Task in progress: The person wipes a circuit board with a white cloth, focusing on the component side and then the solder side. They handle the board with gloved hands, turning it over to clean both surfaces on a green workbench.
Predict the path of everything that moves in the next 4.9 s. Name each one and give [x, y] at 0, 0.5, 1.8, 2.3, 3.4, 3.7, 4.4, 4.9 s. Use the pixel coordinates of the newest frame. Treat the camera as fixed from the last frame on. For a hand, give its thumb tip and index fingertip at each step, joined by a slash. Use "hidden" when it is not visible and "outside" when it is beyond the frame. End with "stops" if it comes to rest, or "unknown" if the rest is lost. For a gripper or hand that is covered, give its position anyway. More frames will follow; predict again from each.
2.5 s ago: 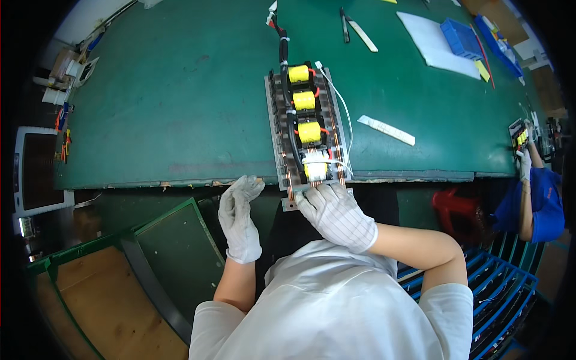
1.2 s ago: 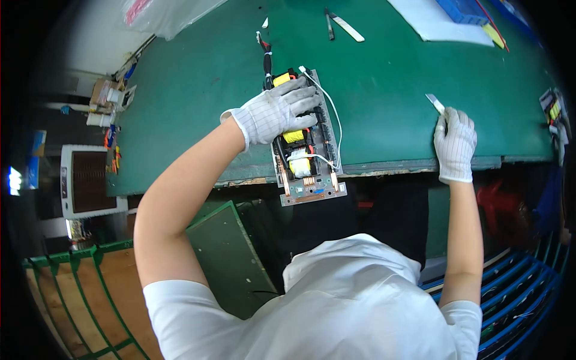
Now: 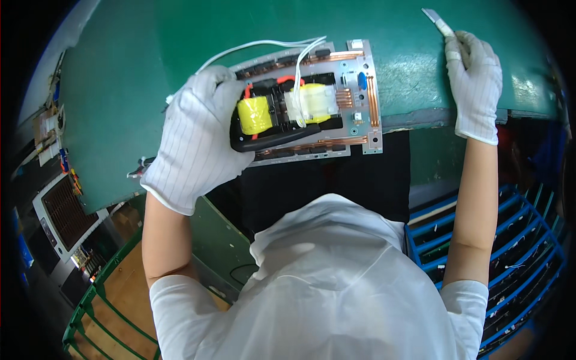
circuit board with yellow transformers: [256, 112] [256, 113] [246, 118] [231, 130] [244, 122] [244, 121] stops
blade with white tape-wrapped handle: [446, 31] [446, 30] [454, 33] [455, 32] [457, 32] [459, 33] [491, 52] [391, 112]
left hand: [236, 136]/[243, 85] [242, 131]/[245, 78] [173, 115]/[177, 107] [186, 129]/[159, 104] [238, 147]/[231, 83] [241, 141]/[233, 90] [128, 80]/[160, 56] [130, 76]/[166, 58]
right hand: [452, 38]/[461, 34] [448, 34]/[458, 31] [459, 34]/[468, 31] [460, 35]/[468, 31] [464, 38]/[470, 34] [467, 38]/[473, 33] [509, 83]/[503, 77] [445, 239]/[457, 164]

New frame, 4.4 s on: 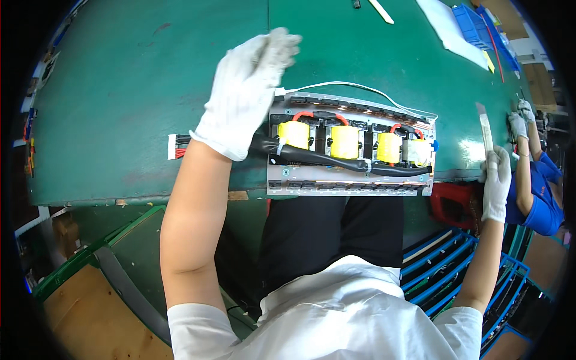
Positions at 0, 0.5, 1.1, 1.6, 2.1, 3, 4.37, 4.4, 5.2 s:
blade with white tape-wrapped handle: [487, 137] [490, 165] [414, 234] [367, 191] [374, 195] [371, 191] [453, 148] [452, 148] [466, 209]
left hand: [289, 34]/[289, 42] [283, 32]/[288, 48] [300, 48]/[288, 58] [308, 52]/[294, 56] [302, 46]/[289, 55] [298, 46]/[287, 55] [243, 31]/[245, 42] [242, 31]/[245, 42] [254, 29]/[256, 42]
right hand: [492, 153]/[488, 150] [506, 208]/[494, 188] [416, 277]/[425, 257] [365, 202]/[370, 207] [379, 212]/[368, 199] [394, 213]/[389, 209] [438, 177]/[454, 150] [438, 179]/[454, 151] [482, 216]/[479, 215]

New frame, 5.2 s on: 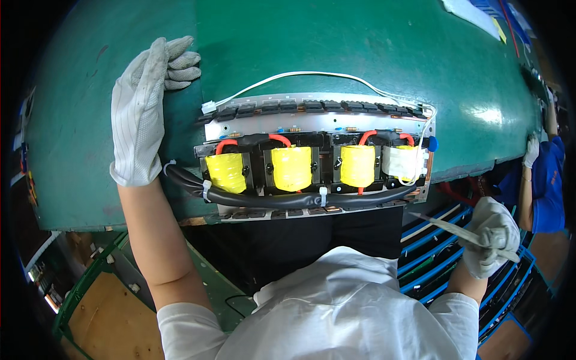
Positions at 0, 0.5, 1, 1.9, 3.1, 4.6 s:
blade with white tape-wrapped handle: [464, 234] [432, 223] [421, 220] [470, 198] [470, 118] [481, 117]
left hand: [160, 42]/[183, 44] [165, 38]/[188, 42] [161, 38]/[186, 42] [153, 44]/[177, 44] [187, 134]/[189, 105] [183, 217]/[170, 247]
right hand: [480, 254]/[479, 240] [420, 249]/[435, 226] [416, 245]/[423, 224] [491, 194]/[479, 190] [503, 130]/[487, 116] [490, 141]/[480, 115]

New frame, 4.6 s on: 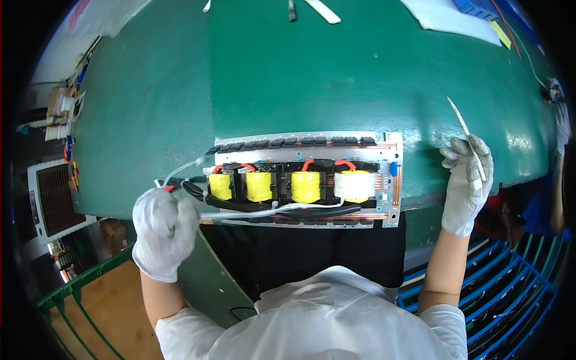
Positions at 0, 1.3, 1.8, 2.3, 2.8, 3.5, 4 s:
blade with white tape-wrapped handle: [467, 135] [467, 120] [466, 118] [465, 117] [458, 122] [447, 115] [452, 121]
left hand: [191, 210]/[178, 224] [210, 190]/[189, 195] [210, 202]/[181, 198] [161, 217]/[181, 232] [182, 272]/[191, 271] [158, 165]/[158, 167] [145, 160]/[155, 169]
right hand: [476, 160]/[468, 133] [470, 164]/[471, 140] [473, 166]/[471, 143] [473, 163]/[470, 140] [462, 158]/[460, 140] [453, 158]/[450, 139] [458, 164]/[455, 149]

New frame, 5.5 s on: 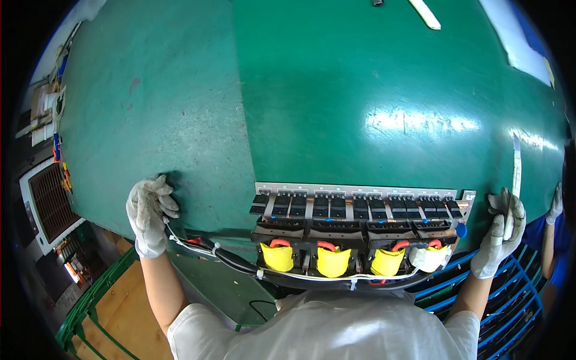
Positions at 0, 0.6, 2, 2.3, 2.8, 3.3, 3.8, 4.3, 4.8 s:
circuit board with yellow transformers: [360, 241] [360, 241] [359, 281] [364, 280] [367, 283] [368, 287] [369, 281] stops
blade with white tape-wrapped handle: [517, 180] [510, 188] [487, 268] [459, 289] [445, 277] [444, 282] [449, 280] [457, 279] [490, 260]
left hand: [138, 190]/[162, 184] [325, 297]/[315, 275] [333, 290]/[368, 250] [338, 289]/[372, 251] [347, 291]/[373, 252] [344, 295]/[374, 258] [345, 291]/[376, 251] [346, 294]/[372, 253] [340, 299]/[371, 247]
right hand: [499, 217]/[512, 195] [500, 206]/[505, 186] [511, 283]/[503, 246] [450, 297]/[465, 279] [437, 289]/[440, 281] [430, 298]/[443, 291] [429, 295]/[440, 279] [440, 297]/[446, 283] [502, 254]/[498, 240]

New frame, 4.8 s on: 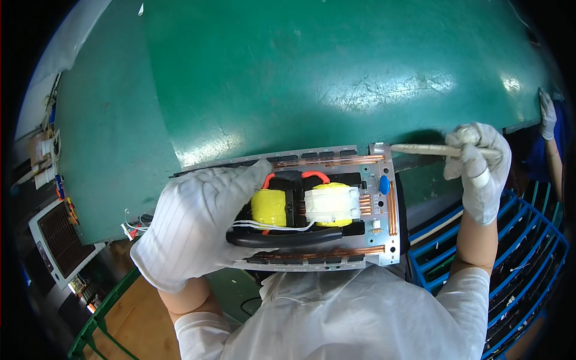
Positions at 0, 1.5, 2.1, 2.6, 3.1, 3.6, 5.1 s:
circuit board with yellow transformers: [268, 209] [259, 192] [260, 188] [246, 192] [255, 188] [263, 188] [258, 190]
blade with white tape-wrapped handle: [436, 150] [378, 85] [378, 85] [378, 85] [378, 85] [415, 46] [423, 46]
left hand: [253, 238]/[257, 168] [267, 219]/[225, 193] [237, 213]/[193, 197] [234, 221]/[178, 189] [239, 220]/[176, 197] [240, 228]/[181, 200] [237, 232]/[188, 174]
right hand: [464, 145]/[454, 136] [382, 87]/[390, 40] [238, 152]/[252, 125] [248, 123]/[266, 108] [395, 22]/[398, 20] [425, 61]/[436, 53] [442, 58]/[445, 43]

